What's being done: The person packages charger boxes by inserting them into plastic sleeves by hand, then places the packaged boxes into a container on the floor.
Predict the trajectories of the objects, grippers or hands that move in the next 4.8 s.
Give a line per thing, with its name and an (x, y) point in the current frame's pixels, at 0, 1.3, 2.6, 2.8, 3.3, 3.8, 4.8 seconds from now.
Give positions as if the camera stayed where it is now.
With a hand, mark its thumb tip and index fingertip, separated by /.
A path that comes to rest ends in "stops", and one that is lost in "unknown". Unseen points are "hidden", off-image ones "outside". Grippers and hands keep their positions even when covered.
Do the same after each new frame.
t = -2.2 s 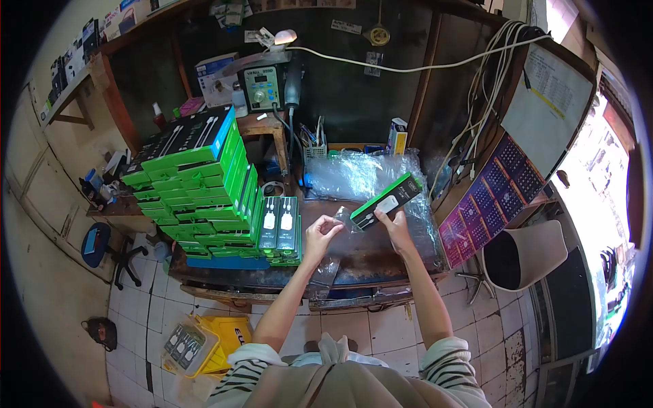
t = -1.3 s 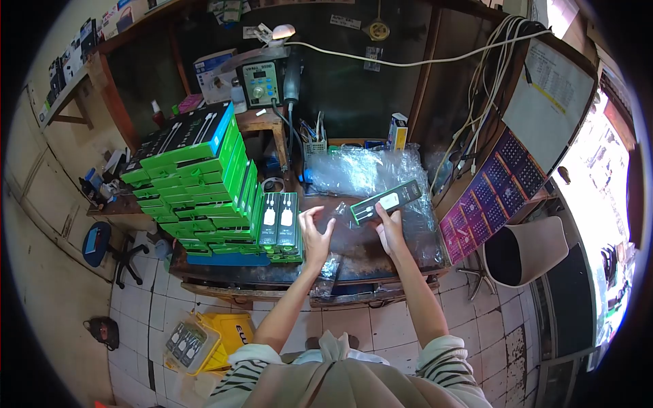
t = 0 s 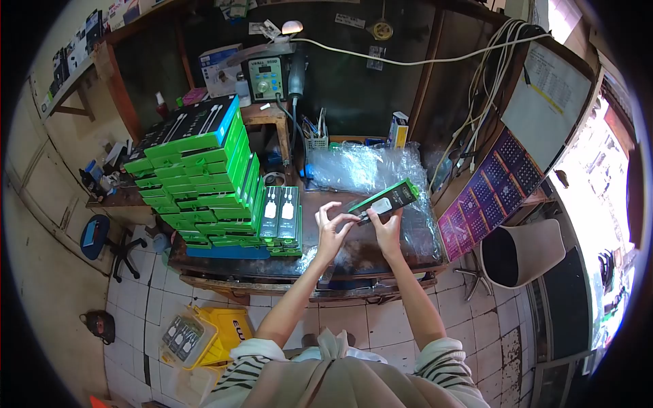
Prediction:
green and black charger box: (383, 202) (359, 202) (348, 236) (353, 225) (353, 224) (354, 227) (353, 238)
clear plastic sleeve: (324, 248) (343, 241) (350, 217) (354, 209) (352, 211) (354, 221) (353, 235)
left hand: (355, 224)/(352, 221) (360, 217)/(346, 186) (337, 181)/(337, 183) (338, 174)/(338, 174) (334, 181)/(334, 177) (347, 202)/(347, 202) (355, 230)/(359, 211)
right hand: (368, 211)/(387, 198) (364, 193)/(371, 175) (368, 188)/(378, 186) (371, 182)/(381, 180) (357, 216)/(361, 205) (363, 203)/(367, 206) (367, 218)/(366, 225)

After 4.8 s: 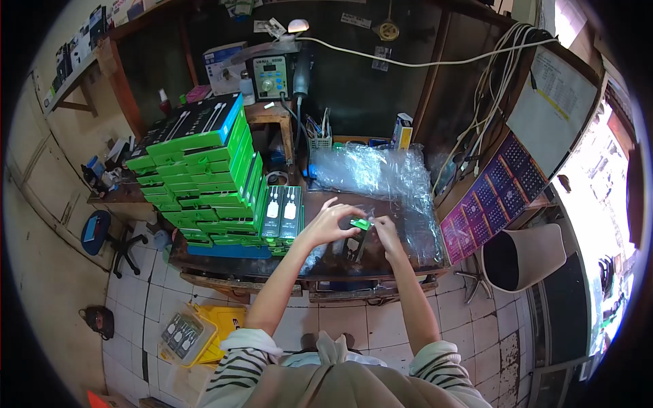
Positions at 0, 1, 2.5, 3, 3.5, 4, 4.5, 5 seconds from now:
green and black charger box: (355, 240) (352, 248) (173, 333) (174, 325) (173, 326) stops
clear plastic sleeve: (355, 237) (349, 246) (173, 333) (174, 325) (173, 326) stops
left hand: (358, 231)/(362, 213) (347, 261)/(337, 250) (169, 336)/(176, 339) (174, 333)/(178, 336) (175, 335)/(174, 337) (173, 357)/(172, 356) (252, 382)/(252, 380) (283, 324)/(285, 319)
right hand: (370, 220)/(369, 226) (352, 254)/(354, 247) (180, 334)/(183, 325) (177, 320)/(182, 313) (179, 320)/(182, 312) (194, 320)/(195, 320) (333, 367)/(334, 369) (319, 322)/(314, 320)

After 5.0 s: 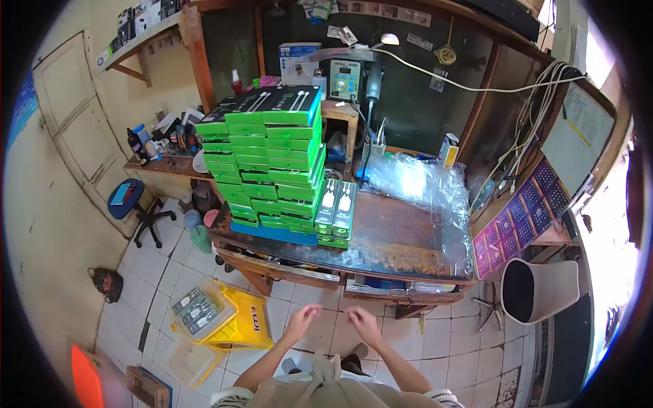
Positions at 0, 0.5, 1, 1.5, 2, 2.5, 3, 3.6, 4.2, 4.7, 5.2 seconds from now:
green and black charger box: (345, 205) (346, 204) (387, 225) (407, 242) stops
clear plastic sleeve: hidden hidden hidden hidden (455, 232) (452, 239) (409, 242) (389, 249) (391, 250) (384, 246) (380, 244)
left hand: (315, 312)/(319, 307) (340, 244)/(334, 226) (382, 243)/(376, 230) (401, 259)/(400, 242) (450, 261)/(454, 248) (450, 243)/(439, 230) (392, 243)/(386, 223) (386, 238)/(384, 224) (399, 228)/(399, 226) (392, 227)/(391, 225) (380, 226)/(382, 225)
right hand: (351, 314)/(347, 312) (347, 221)/(355, 217) (391, 245)/(395, 240) (407, 261)/(412, 258) (457, 264)/(461, 258) (461, 253)/(460, 249) (448, 264)/(444, 259) (425, 254)/(424, 248) (436, 219)/(436, 211) (404, 214)/(406, 217) (418, 210)/(414, 209)

